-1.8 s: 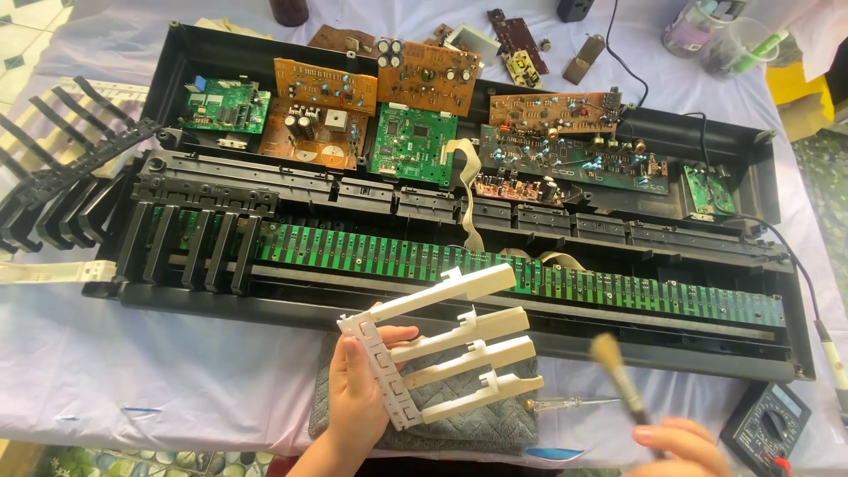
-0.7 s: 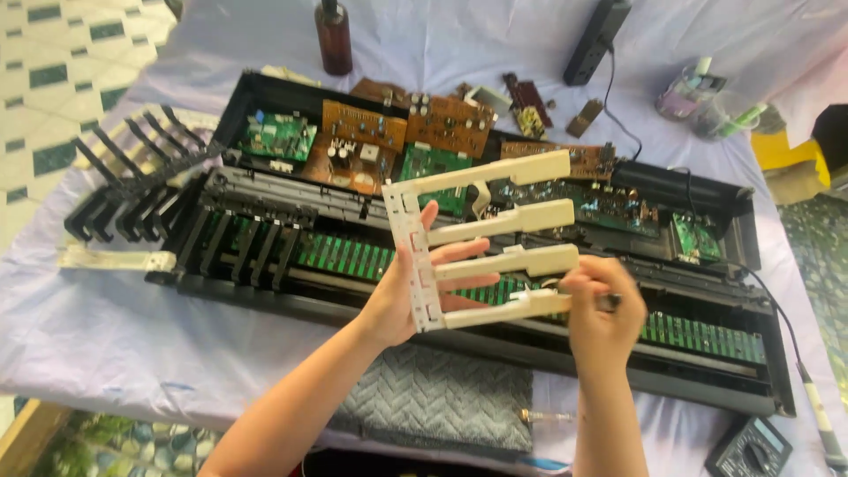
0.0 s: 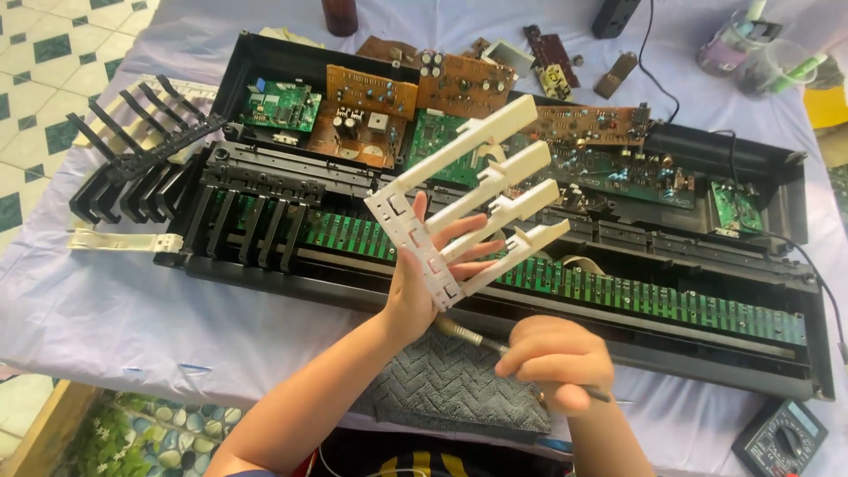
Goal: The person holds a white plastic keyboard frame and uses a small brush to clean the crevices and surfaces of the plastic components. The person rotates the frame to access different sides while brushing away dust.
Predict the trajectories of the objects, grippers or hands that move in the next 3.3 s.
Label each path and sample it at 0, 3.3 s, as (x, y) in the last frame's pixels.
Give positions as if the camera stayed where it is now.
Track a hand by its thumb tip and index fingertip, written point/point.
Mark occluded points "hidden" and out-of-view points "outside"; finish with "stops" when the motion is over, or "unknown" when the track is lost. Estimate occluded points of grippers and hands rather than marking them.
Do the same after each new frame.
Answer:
white plastic four-key frame: (466, 208) (431, 240)
small black-handled brush: (514, 355) (398, 298)
left hand: (403, 253)/(421, 191) (398, 270)/(388, 220)

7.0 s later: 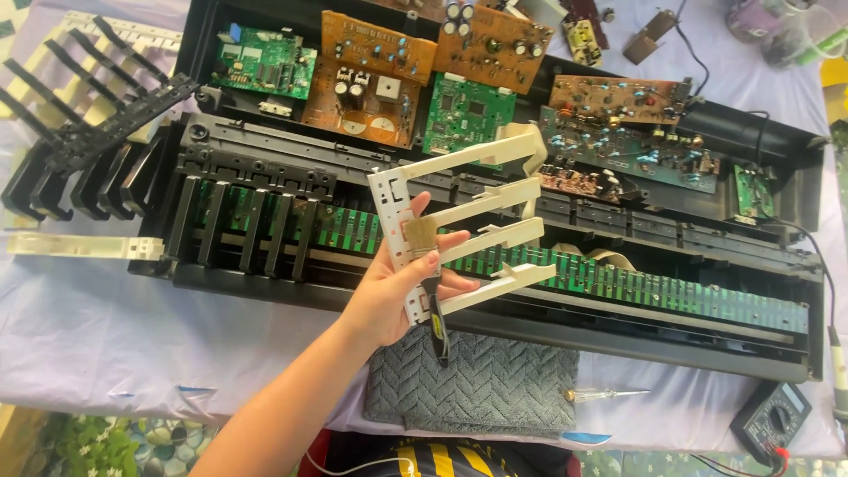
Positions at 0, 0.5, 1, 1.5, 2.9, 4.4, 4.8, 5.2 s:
white plastic four-key frame: (460, 225) (472, 230) (470, 225) (513, 282) (498, 265) (492, 262) stops
small black-handled brush: (431, 288) (438, 291) (434, 284) (467, 328) (555, 371) (553, 322) (554, 319) (599, 342)
left hand: (433, 257)/(427, 196) (443, 262)/(441, 206) (440, 258)/(436, 201) (471, 304)/(472, 256) (433, 287)/(447, 237) (469, 300)/(450, 249) (476, 314)/(459, 265) (444, 286)/(456, 267)

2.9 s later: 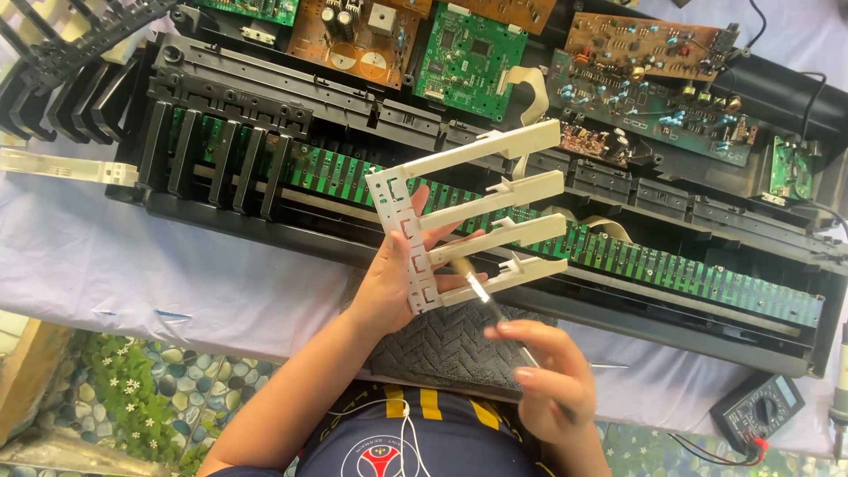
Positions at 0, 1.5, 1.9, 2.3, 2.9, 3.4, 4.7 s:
white plastic four-key frame: (470, 221) (465, 217) (465, 220) (461, 217) (463, 216) (461, 222) (477, 244)
small black-handled brush: (510, 334) (514, 284) (517, 281) (559, 309) (528, 366) (499, 359) (595, 355)
left hand: (396, 237)/(423, 188) (436, 255)/(423, 200) (441, 269)/(429, 217) (409, 238)/(426, 219) (379, 254)/(422, 215) (345, 244)/(409, 221) (370, 242)/(437, 232)
right hand: (535, 379)/(518, 376) (532, 364)/(512, 342) (538, 359)/(517, 335) (589, 395)/(565, 362) (602, 446)/(554, 421) (550, 431)/(518, 424) (626, 390)/(602, 377)

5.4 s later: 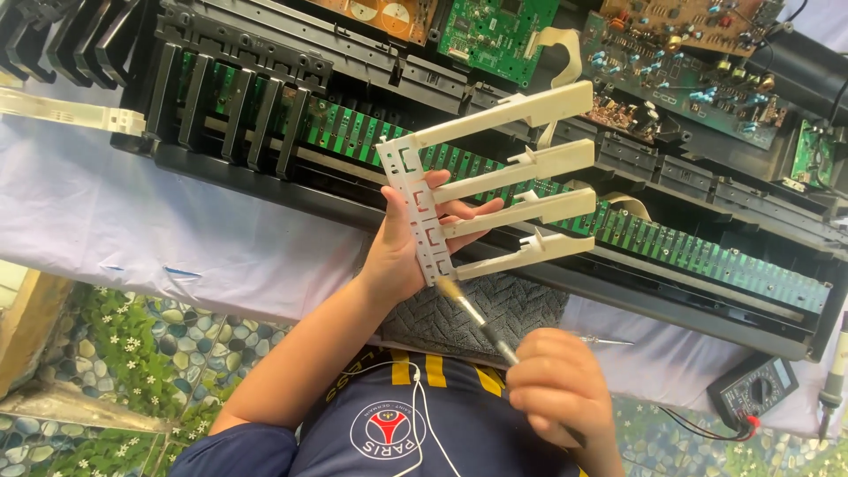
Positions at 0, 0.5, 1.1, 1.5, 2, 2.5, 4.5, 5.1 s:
white plastic four-key frame: (486, 189) (500, 196) (505, 196) (513, 203) (502, 195) (505, 194) (536, 183) (578, 177)
small black-handled brush: (506, 354) (481, 221) (483, 243) (507, 250) (550, 238) (515, 320) (755, 296) (662, 267)
left hand: (385, 194)/(446, 178) (411, 198)/(453, 176) (419, 201)/(461, 168) (426, 204)/(472, 172) (424, 206)/(464, 168) (419, 204)/(458, 166) (448, 224)/(486, 200) (589, 270)/(597, 256)
right hand: (540, 423)/(513, 397) (487, 269)/(473, 261) (480, 315)/(464, 295) (513, 329)/(484, 304) (577, 312)/(540, 282) (568, 400)/(506, 351) (834, 343)/(784, 351) (563, 253)/(560, 239)

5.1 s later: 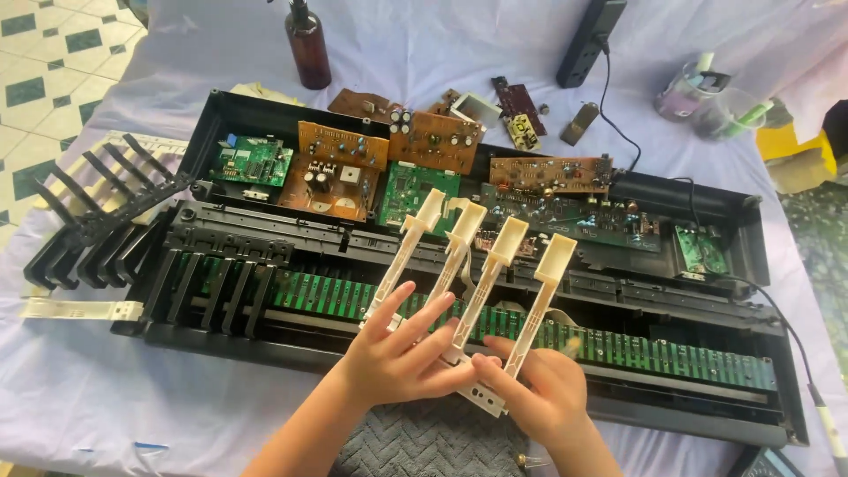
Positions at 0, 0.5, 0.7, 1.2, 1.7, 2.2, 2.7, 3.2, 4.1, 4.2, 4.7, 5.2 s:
white plastic four-key frame: (468, 302) (499, 307) (507, 306) (456, 298) (420, 256) (419, 261) (421, 261) (414, 262) (433, 270) stops
small black-handled brush: (563, 364) (567, 355) (569, 351) (562, 344) (590, 354) (542, 331) (411, 343) (416, 368) (396, 356) (388, 353) (385, 351) (393, 349)
left hand: (482, 374)/(479, 360) (412, 295)/(400, 292) (368, 279)/(375, 242) (381, 281)/(416, 257) (338, 271)/(383, 247) (344, 278)/(388, 253) (355, 297)/(395, 266) (344, 285)/(386, 273) (351, 295)/(398, 279) (350, 294)/(397, 279) (349, 299)/(397, 282) (354, 302)/(397, 286)
right hand: (481, 366)/(481, 355) (516, 381)/(516, 354) (532, 375)/(523, 382) (506, 341)/(497, 336) (592, 344)/(578, 316) (602, 392)/(568, 359) (444, 389)/(414, 368) (435, 415)/(414, 394) (406, 426)/(386, 391) (395, 420)/(378, 388) (393, 406)/(375, 379) (412, 376)/(389, 372)

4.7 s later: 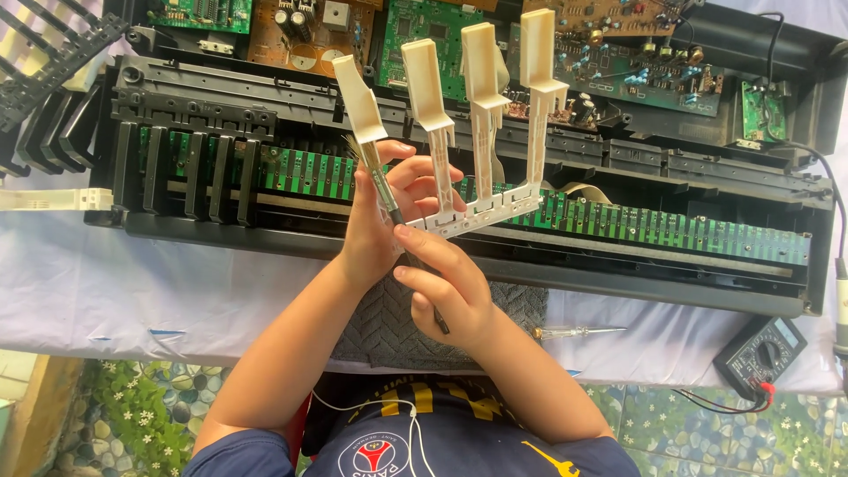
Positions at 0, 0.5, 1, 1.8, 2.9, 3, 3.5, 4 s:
white plastic four-key frame: (457, 136) (454, 135) (454, 133) (450, 135) (419, 127) (420, 126) (430, 130) (459, 144)
small black-handled brush: (403, 236) (420, 234) (478, 259) (459, 256) (484, 260) (450, 290) (510, 255) (488, 247)
left hand: (353, 175)/(409, 154) (360, 179)/(410, 159) (357, 156)/(405, 144) (353, 164)/(408, 144) (331, 155)/(378, 127) (329, 157)/(379, 129) (338, 166)/(390, 133) (357, 171)/(434, 142)
right hand: (416, 296)/(393, 267) (446, 267)/(414, 262) (529, 282)/(489, 286) (521, 300)/(478, 284) (530, 304)/(489, 298) (511, 347)/(463, 313) (596, 323)/(557, 284) (532, 348)/(504, 299)

